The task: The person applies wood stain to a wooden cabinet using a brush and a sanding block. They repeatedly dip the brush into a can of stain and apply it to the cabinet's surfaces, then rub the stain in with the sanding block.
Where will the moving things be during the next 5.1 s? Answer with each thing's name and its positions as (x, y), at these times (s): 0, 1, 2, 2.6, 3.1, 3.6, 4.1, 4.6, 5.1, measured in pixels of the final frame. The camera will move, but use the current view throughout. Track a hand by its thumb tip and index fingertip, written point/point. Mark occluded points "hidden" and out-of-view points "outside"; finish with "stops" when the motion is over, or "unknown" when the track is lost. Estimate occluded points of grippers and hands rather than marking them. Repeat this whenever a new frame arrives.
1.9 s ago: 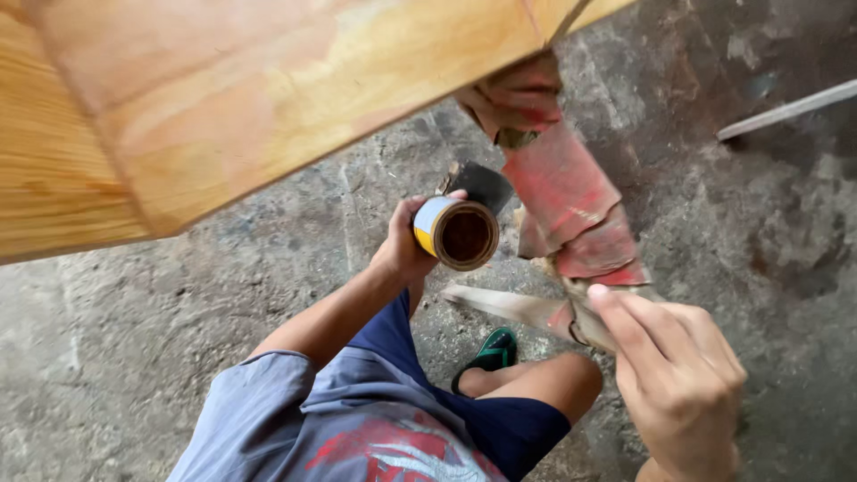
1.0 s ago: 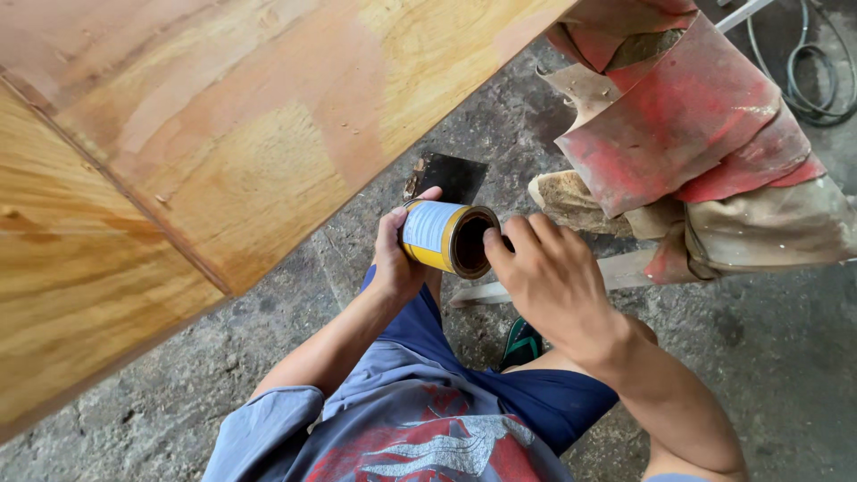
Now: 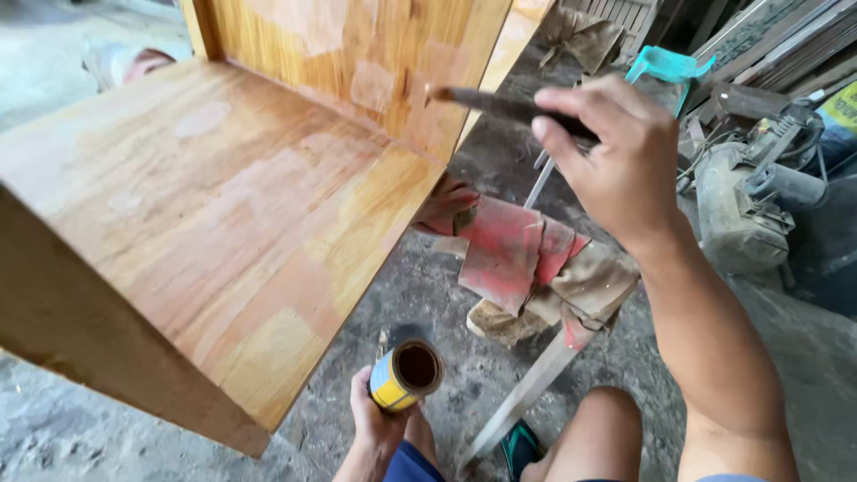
yellow can of wood stain: (404, 375) (401, 363) (399, 371) (424, 433) (449, 472) (460, 399) (523, 388) (599, 425) (612, 435)
flat dark metal scraper: (406, 335) (399, 324) (409, 329) (444, 365) (459, 403) (613, 362) (713, 286) (810, 145) outside
thin dark-handled brush: (512, 110) hidden hidden (426, 377) (427, 403) (502, 384) (561, 372) (556, 363) (549, 347)
left hand: (366, 368)/(394, 360) (367, 347)/(394, 339) (372, 367)/(385, 356) (388, 399)/(423, 391) (418, 428)/(449, 417) (440, 367)/(473, 364) (490, 360)/(524, 355) (532, 397)/(564, 385) (537, 386)/(590, 383)

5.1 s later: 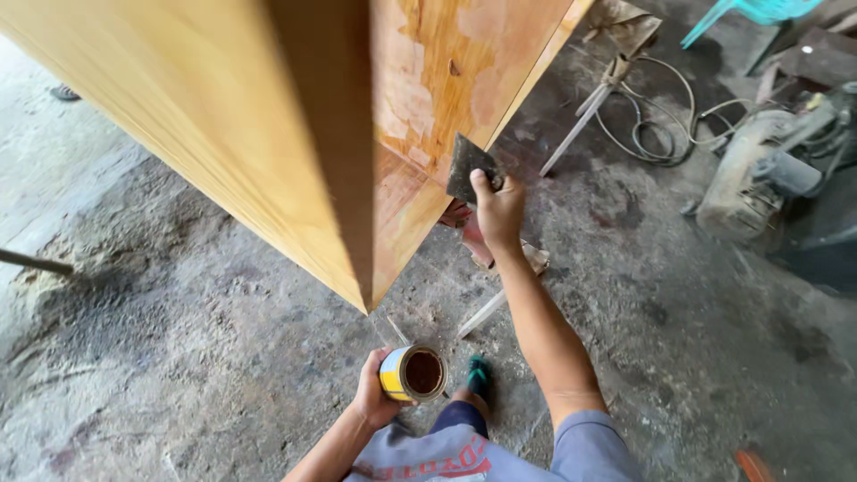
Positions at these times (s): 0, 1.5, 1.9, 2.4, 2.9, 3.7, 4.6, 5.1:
yellow can of wood stain: (412, 374) (409, 354) (403, 351) (391, 339) (389, 349) (388, 350) (389, 346) (398, 345)
flat dark metal scraper: (473, 170) hidden hidden (321, 62) hidden hidden (314, 8) (312, 37)
thin dark-handled brush: (399, 332) (376, 332) (365, 339) (354, 332) (353, 343) (351, 346) (352, 342) (360, 340)
left hand: (386, 348)/(414, 351) (371, 353)/(391, 338) (370, 356)/(385, 339) (359, 346)/(373, 326) (358, 358)/(372, 336) (356, 360)/(371, 334) (358, 356)/(374, 331) (366, 355)/(380, 332)
right hand: (476, 171)/(474, 174) (366, 37)/(350, 35) (312, 27)/(309, 28) (313, 47)/(327, 46) unknown

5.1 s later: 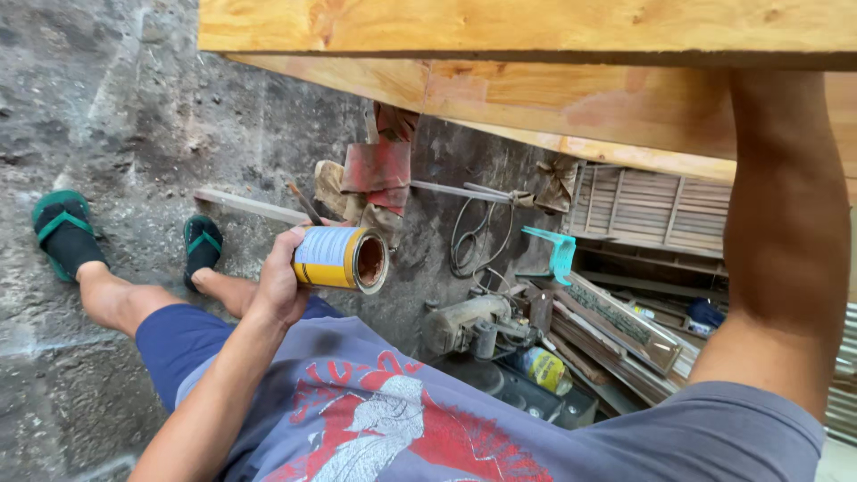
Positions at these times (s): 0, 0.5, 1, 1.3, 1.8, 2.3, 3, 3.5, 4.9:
yellow can of wood stain: (340, 258) (344, 261) (340, 252) (352, 256) (330, 265) (334, 258) (323, 258) (320, 254) (322, 239)
flat dark metal scraper: (675, 62) (654, 71) (621, 34) (639, 59) (628, 57) hidden hidden (609, 108) hidden
thin dark-handled brush: (307, 205) (314, 208) (305, 204) (320, 204) (296, 215) (299, 206) (283, 208) (280, 200) (280, 188)
left hand: (300, 226)/(333, 223) (306, 230)/(336, 223) (301, 230)/(331, 225) (310, 230)/(339, 223) (286, 238)/(313, 231) (295, 231)/(321, 223) (275, 234)/(302, 224) (271, 224)/(300, 216) (272, 214)/(300, 207)
right hand: outside/(726, 9) (673, 76)/(666, 89) (635, 33)/(636, 47) (613, 84)/(613, 81) (586, 80)/(598, 66) unknown

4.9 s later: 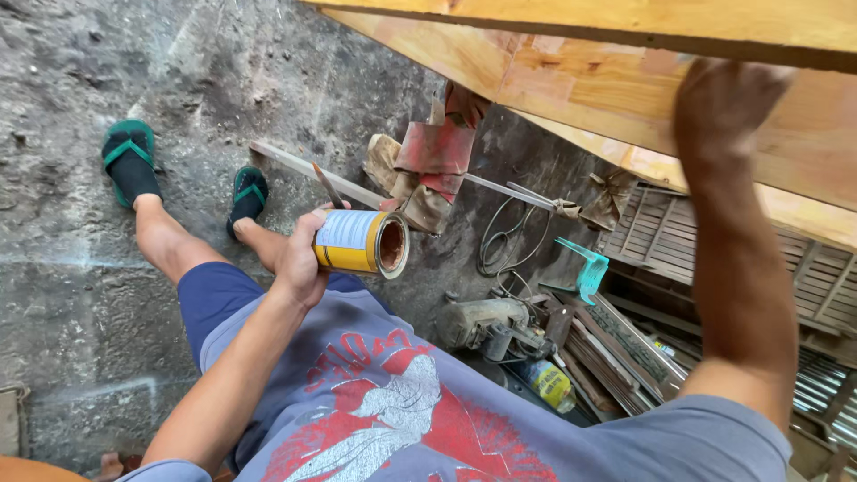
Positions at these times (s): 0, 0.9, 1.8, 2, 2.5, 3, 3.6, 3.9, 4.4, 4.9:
yellow can of wood stain: (362, 242) (361, 241) (354, 239) (351, 234) (363, 241) (351, 244) (394, 290) (434, 353) (434, 369) (430, 363)
flat dark metal scraper: hidden (638, 77) (668, 80) (681, 91) hidden hidden (519, 289) (495, 311) (471, 326) (476, 304)
thin dark-handled brush: (329, 187) (327, 186) (323, 183) (317, 179) (329, 183) (318, 185) (399, 237) (449, 310) (453, 326) (475, 333)
left hand: (318, 213)/(345, 208) (318, 210)/(345, 206) (312, 208)/(339, 201) (307, 207)/(332, 196) (319, 210)/(346, 201) (306, 210)/(336, 204) (378, 249)/(400, 253) (435, 315)/(451, 321) (437, 335)/(444, 335) (438, 326)/(452, 319)
right hand: (714, 63)/(713, 70) (654, 94)/(651, 95) (689, 71)/(694, 63) (665, 100)/(673, 95) (650, 85)/(658, 94) (682, 85)/(690, 61) (518, 299)/(530, 283) (495, 325)/(500, 307) (459, 348)/(450, 334) (465, 358)/(454, 336)

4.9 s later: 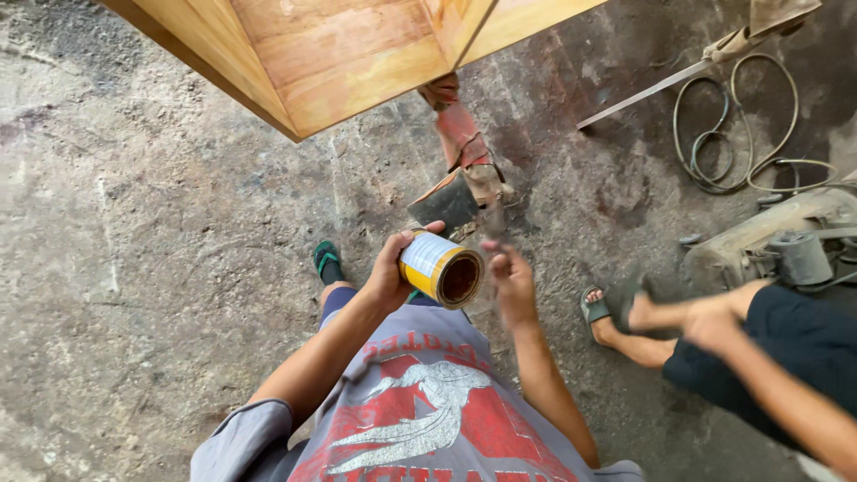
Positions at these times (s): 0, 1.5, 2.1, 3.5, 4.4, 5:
yellow can of wood stain: (441, 269) (398, 245) (316, 188) (278, 206) stops
flat dark metal scraper: (446, 202) (398, 180) (333, 146) (305, 173) stops
thin dark-handled brush: (495, 230) (425, 196) hidden outside outside outside
left hand: (410, 233)/(443, 227) (374, 199)/(407, 204) (295, 151)/(334, 163) (267, 170)/(301, 189) stops
right hand: (494, 255)/(483, 245) (438, 212)/(437, 194) (466, 71)/(464, 42) (486, 15)/outside (497, 3)/outside (502, 5)/outside

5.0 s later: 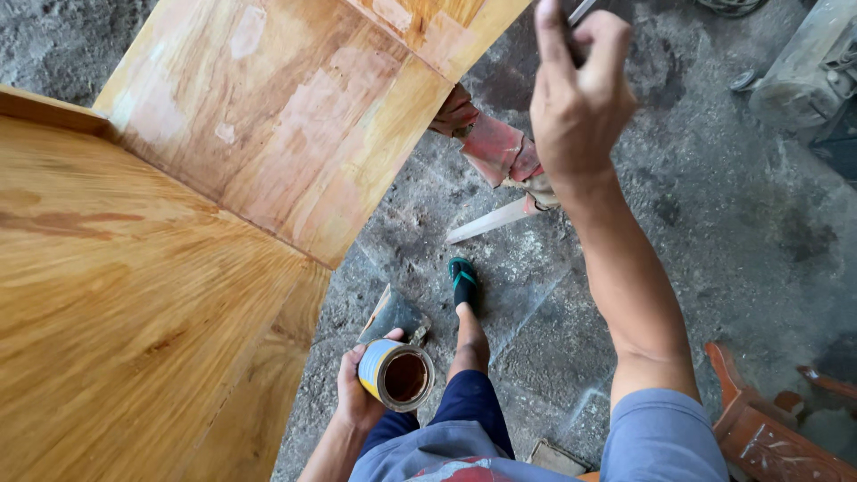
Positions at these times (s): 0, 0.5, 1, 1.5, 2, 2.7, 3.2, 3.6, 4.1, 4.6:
yellow can of wood stain: (395, 374) (399, 372) (401, 354) (410, 347) (427, 328) (390, 257) (391, 281) (395, 285) (362, 297) (374, 288)
flat dark metal scraper: (394, 316) (395, 314) (397, 311) (409, 301) (413, 280) (366, 225) (379, 218) (377, 196) (345, 223) (332, 238)
thin dark-handled brush: (568, 33) (507, 15) (575, 22) (528, 171) (502, 254) (423, 213) (407, 218) (395, 222) (405, 176) (379, 200)
left hand: (361, 346)/(400, 334) (363, 345)/(397, 332) (364, 336)/(394, 327) (375, 325)/(402, 318) (385, 302)/(420, 293) (351, 263)/(381, 243) (346, 282)/(377, 249) (352, 283)/(376, 245) (329, 305)/(351, 259) (329, 302)/(351, 260)
right hand: (554, 35)/outside (522, 45)/(513, 1) (547, 50)/(540, 7) (559, 47)/(549, 10) (514, 261)/(505, 255) (437, 226)/(427, 211) (418, 212)/(418, 203) (411, 220)/(417, 214) (423, 186)/(409, 177) (409, 199)/(388, 194)

